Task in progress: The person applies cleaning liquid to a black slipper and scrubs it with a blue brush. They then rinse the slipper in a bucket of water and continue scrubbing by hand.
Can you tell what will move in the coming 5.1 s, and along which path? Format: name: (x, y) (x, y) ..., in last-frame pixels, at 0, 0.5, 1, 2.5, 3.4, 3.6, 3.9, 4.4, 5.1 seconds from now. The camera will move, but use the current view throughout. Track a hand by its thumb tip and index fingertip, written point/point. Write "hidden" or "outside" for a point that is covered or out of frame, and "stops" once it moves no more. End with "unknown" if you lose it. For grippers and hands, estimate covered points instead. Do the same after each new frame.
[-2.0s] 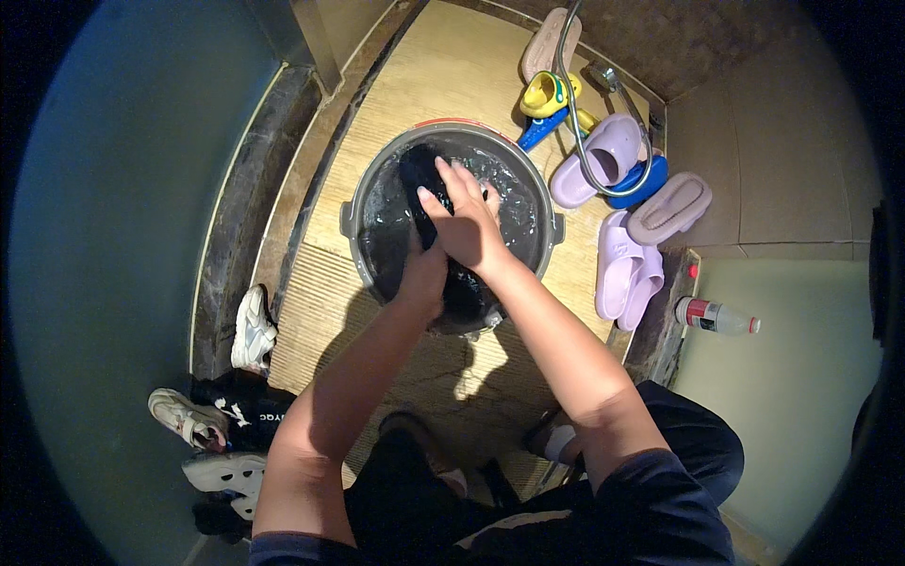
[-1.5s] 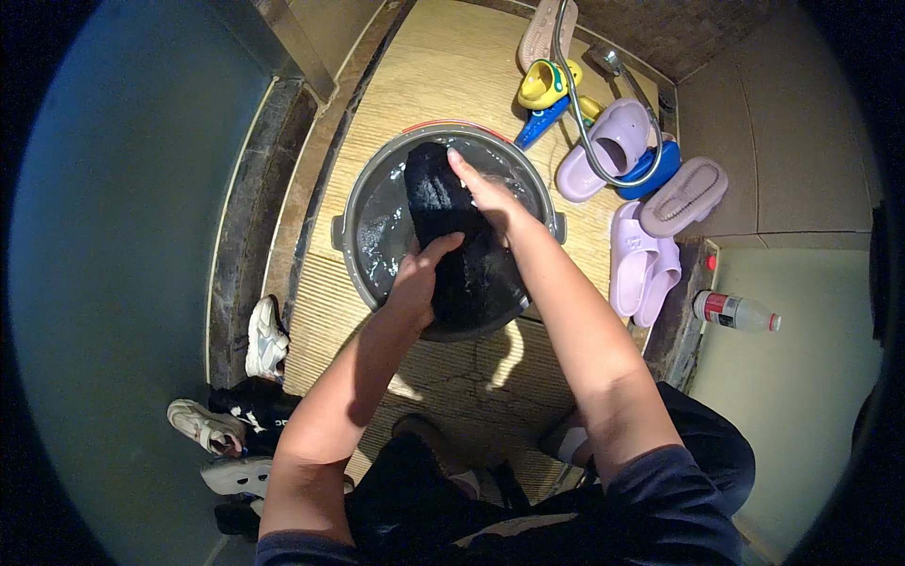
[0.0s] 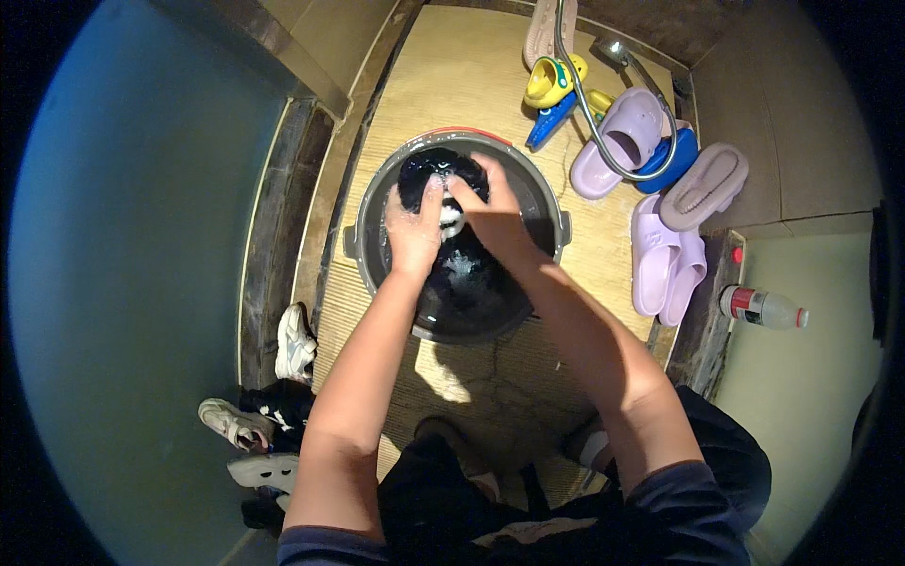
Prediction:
black furry slipper: (454, 236) (469, 235) (456, 232) (455, 252) (458, 259) (449, 244) (438, 256) (407, 292) (457, 337)
left hand: (436, 180)/(409, 179) (447, 164)/(448, 175) (441, 164)/(424, 169) (433, 212)/(441, 249) (439, 202)/(441, 223) (429, 194)/(423, 218) (409, 197)/(443, 221) (377, 239)/(403, 229) (406, 275)/(420, 263)
right hand: (459, 175)/(481, 154) (460, 167)/(472, 179) (448, 166)/(475, 160) (450, 221)/(486, 215) (462, 220)/(487, 203) (447, 205)/(473, 198) (416, 230)/(448, 235) (404, 347)/(456, 242) (437, 242)/(431, 262)

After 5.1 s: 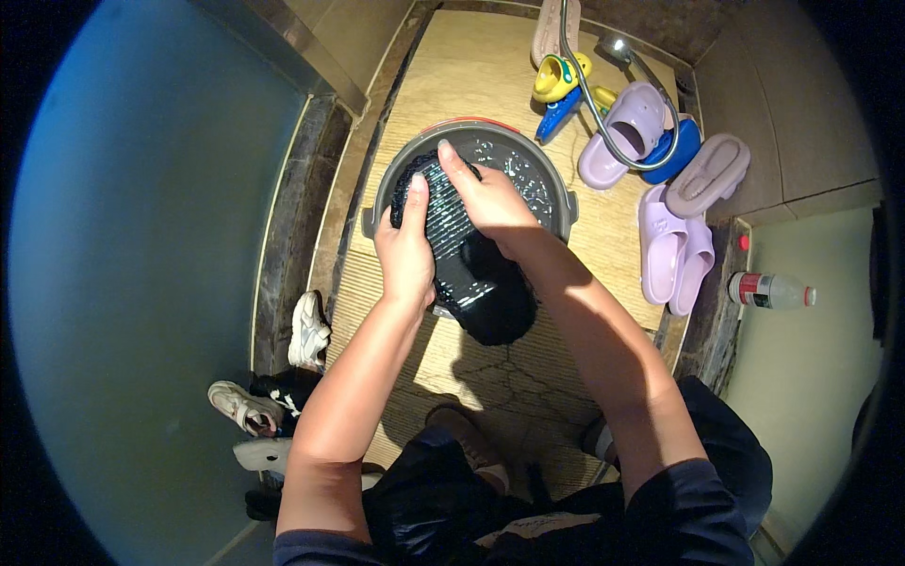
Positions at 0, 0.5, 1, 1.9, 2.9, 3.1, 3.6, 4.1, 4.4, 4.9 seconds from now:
black furry slipper: (461, 245) (470, 252) (446, 204) (465, 184) (496, 182) (489, 205) (522, 245) (513, 224) (510, 212) (458, 170)
left hand: (417, 181)/(429, 186) (426, 183)/(442, 194) (384, 184)/(428, 169) (444, 155)/(455, 169) (470, 183)/(467, 195) (446, 193)/(491, 209) (487, 205)/(498, 193) (491, 190)/(486, 184) (489, 175)/(482, 169) (394, 139)/(428, 131)
right hand: (443, 150)/(438, 183) (449, 162)/(442, 192) (465, 228)/(502, 217) (481, 199)/(514, 177) (488, 179)/(509, 183) (531, 188)/(536, 181) (547, 185)/(544, 175) (518, 190)/(558, 165) (513, 174)/(552, 152) (482, 224)/(501, 206)

